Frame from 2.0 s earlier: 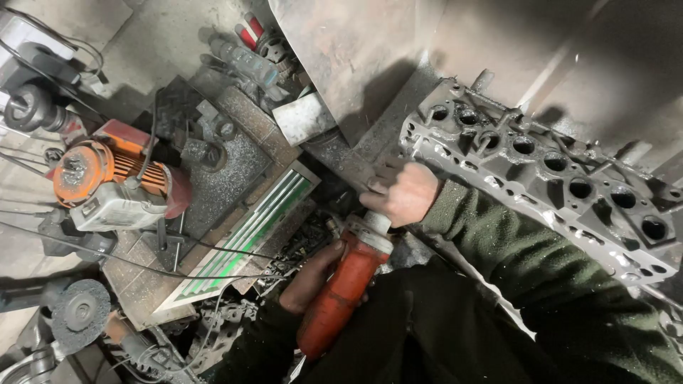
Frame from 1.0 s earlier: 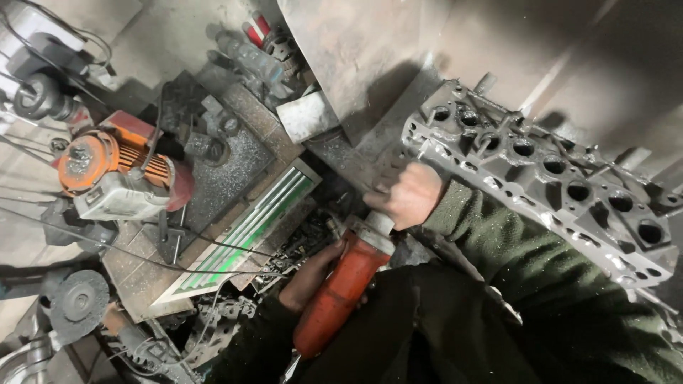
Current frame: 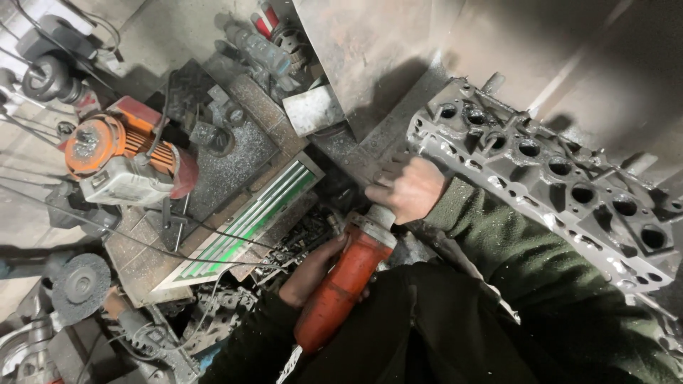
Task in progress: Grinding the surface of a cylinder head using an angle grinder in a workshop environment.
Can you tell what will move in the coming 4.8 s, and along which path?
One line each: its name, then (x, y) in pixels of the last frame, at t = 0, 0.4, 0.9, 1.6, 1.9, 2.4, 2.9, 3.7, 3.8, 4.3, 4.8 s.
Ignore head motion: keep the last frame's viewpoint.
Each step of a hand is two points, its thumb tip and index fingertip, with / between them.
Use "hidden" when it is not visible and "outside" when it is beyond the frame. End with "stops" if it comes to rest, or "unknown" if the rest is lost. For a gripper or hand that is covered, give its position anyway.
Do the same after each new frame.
red die grinder: (344, 279) (347, 281) (344, 280) (342, 280) (341, 278) (338, 277) (341, 281) (380, 302) (382, 296) (373, 296) (353, 291)
left hand: (346, 242)/(363, 250) (352, 243)/(370, 249) (342, 233)/(366, 253) (343, 237)/(366, 252) (344, 234)/(364, 246) (343, 234)/(364, 232) (344, 236)/(368, 250) (371, 257)/(398, 271) (371, 253)/(396, 268) (370, 252)/(393, 268) (361, 251)/(375, 262)
right hand: (379, 208)/(366, 190) (390, 221)/(374, 188) (393, 231)/(377, 188) (380, 223)/(367, 183) (392, 220)/(374, 187) (374, 190)/(379, 188) (386, 196)/(384, 193) (391, 212)/(388, 209) (392, 211)/(390, 207) (390, 208)/(391, 203) (386, 210)/(390, 202)

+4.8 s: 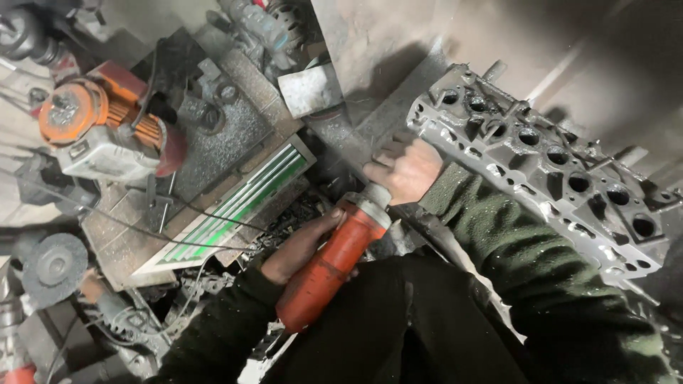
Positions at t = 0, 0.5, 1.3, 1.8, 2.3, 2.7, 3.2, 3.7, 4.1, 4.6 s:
red die grinder: (332, 259) (303, 236) (293, 224) (291, 221) (290, 216) (291, 217) (293, 224) (281, 210) (286, 221) (300, 227)
left hand: (342, 219)/(355, 232) (322, 196)/(336, 211) (318, 189)/(332, 193) (313, 182)/(326, 194) (313, 176)/(324, 187) (314, 180)/(317, 204) (313, 186)/(332, 189) (305, 171)/(331, 176) (310, 179)/(324, 188) (323, 189)/(344, 191)
right hand: (369, 179)/(373, 172) (358, 162)/(371, 158) (354, 165)/(363, 150) (352, 161)/(363, 150) (354, 158)/(365, 147) (354, 160)/(365, 151) (351, 167)/(360, 154) (347, 155)/(359, 147) (352, 166)/(360, 155) (354, 159)/(365, 156)

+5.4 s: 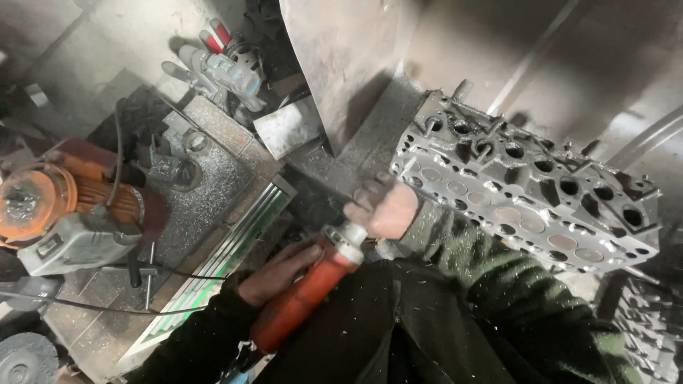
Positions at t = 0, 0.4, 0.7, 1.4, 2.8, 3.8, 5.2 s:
red die grinder: (306, 288) (312, 277) (321, 281) (334, 289) (340, 306) (341, 309) (340, 312)
left hand: (321, 247)/(339, 247) (324, 238)/(339, 242) (332, 241)/(340, 251) (339, 250)/(345, 263) (349, 263)/(356, 279) (348, 269)/(355, 286) (340, 267)/(361, 271)
right hand: (351, 216)/(357, 208) (356, 207)/(358, 195) (363, 205)/(368, 200) (359, 203)/(370, 203) (366, 217)/(369, 212) (370, 218)/(371, 213) (371, 221)/(375, 215)

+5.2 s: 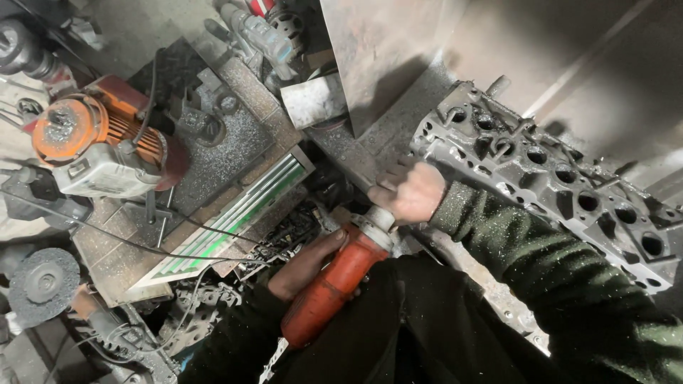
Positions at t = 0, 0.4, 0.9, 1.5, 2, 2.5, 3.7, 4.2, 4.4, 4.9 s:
left hand: (341, 234)/(361, 244) (335, 233)/(357, 243) (354, 239)/(360, 242) (336, 236)/(357, 241) (341, 235)/(362, 251) (348, 236)/(360, 257) (355, 236)/(362, 245) (347, 232)/(353, 255) (346, 236)/(354, 257) (347, 235)/(361, 246)
right hand: (380, 198)/(385, 194) (372, 195)/(377, 193) (369, 196)/(377, 195) (365, 196)/(373, 194) (379, 199)/(388, 197) (375, 193)/(382, 193) (372, 193)/(381, 192) (370, 189)/(373, 182) (381, 192)/(385, 191) (372, 191)/(381, 189)

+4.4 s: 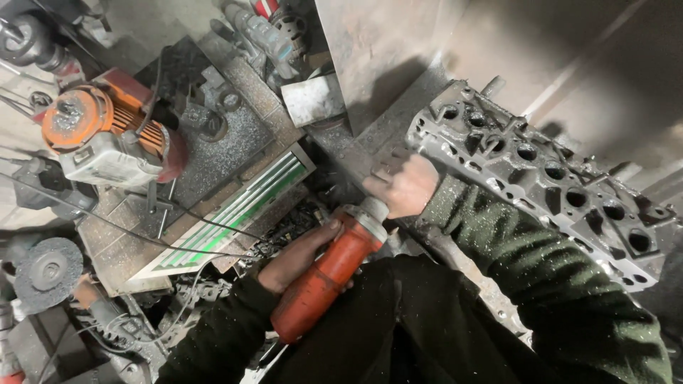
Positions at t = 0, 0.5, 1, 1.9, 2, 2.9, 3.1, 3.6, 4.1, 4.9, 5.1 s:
red die grinder: (328, 272) (330, 270) (327, 268) (325, 259) (327, 256) (326, 278) (328, 292) (336, 277) (340, 280) (346, 276) (344, 272)
left hand: (343, 231)/(351, 253) (345, 231)/(359, 244) (341, 228)/(357, 240) (338, 220)/(351, 228) (339, 225)/(357, 219) (335, 233)/(360, 240) (342, 247)/(345, 240) (350, 234)/(366, 237) (349, 237)/(366, 239) (357, 242)/(369, 237) (351, 238)/(366, 244)
right hand: (380, 191)/(384, 190) (372, 190)/(381, 188) (374, 191)/(380, 192) (373, 184)/(377, 184) (375, 181)/(381, 181) (372, 199)/(373, 194) (380, 211)/(381, 210) (391, 204)/(399, 200) (385, 204)/(390, 200) (383, 198)/(387, 195) (386, 198)/(388, 192)

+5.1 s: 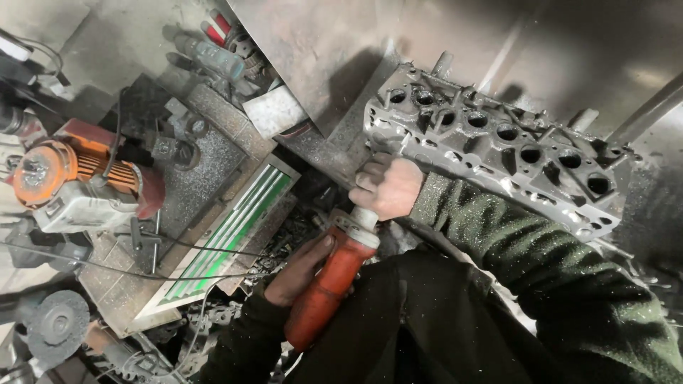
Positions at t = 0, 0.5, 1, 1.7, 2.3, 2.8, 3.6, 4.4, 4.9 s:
red die grinder: (331, 279) (323, 276) (313, 272) (302, 263) (327, 282) (342, 292) (326, 281) stops
left hand: (332, 244)/(349, 248) (343, 234)/(346, 228) (321, 230)/(339, 226) (321, 220)/(339, 216) (339, 239)/(346, 233) (346, 251)/(361, 253) (333, 241)/(352, 236) (335, 235)/(351, 231) (340, 246)/(358, 242)

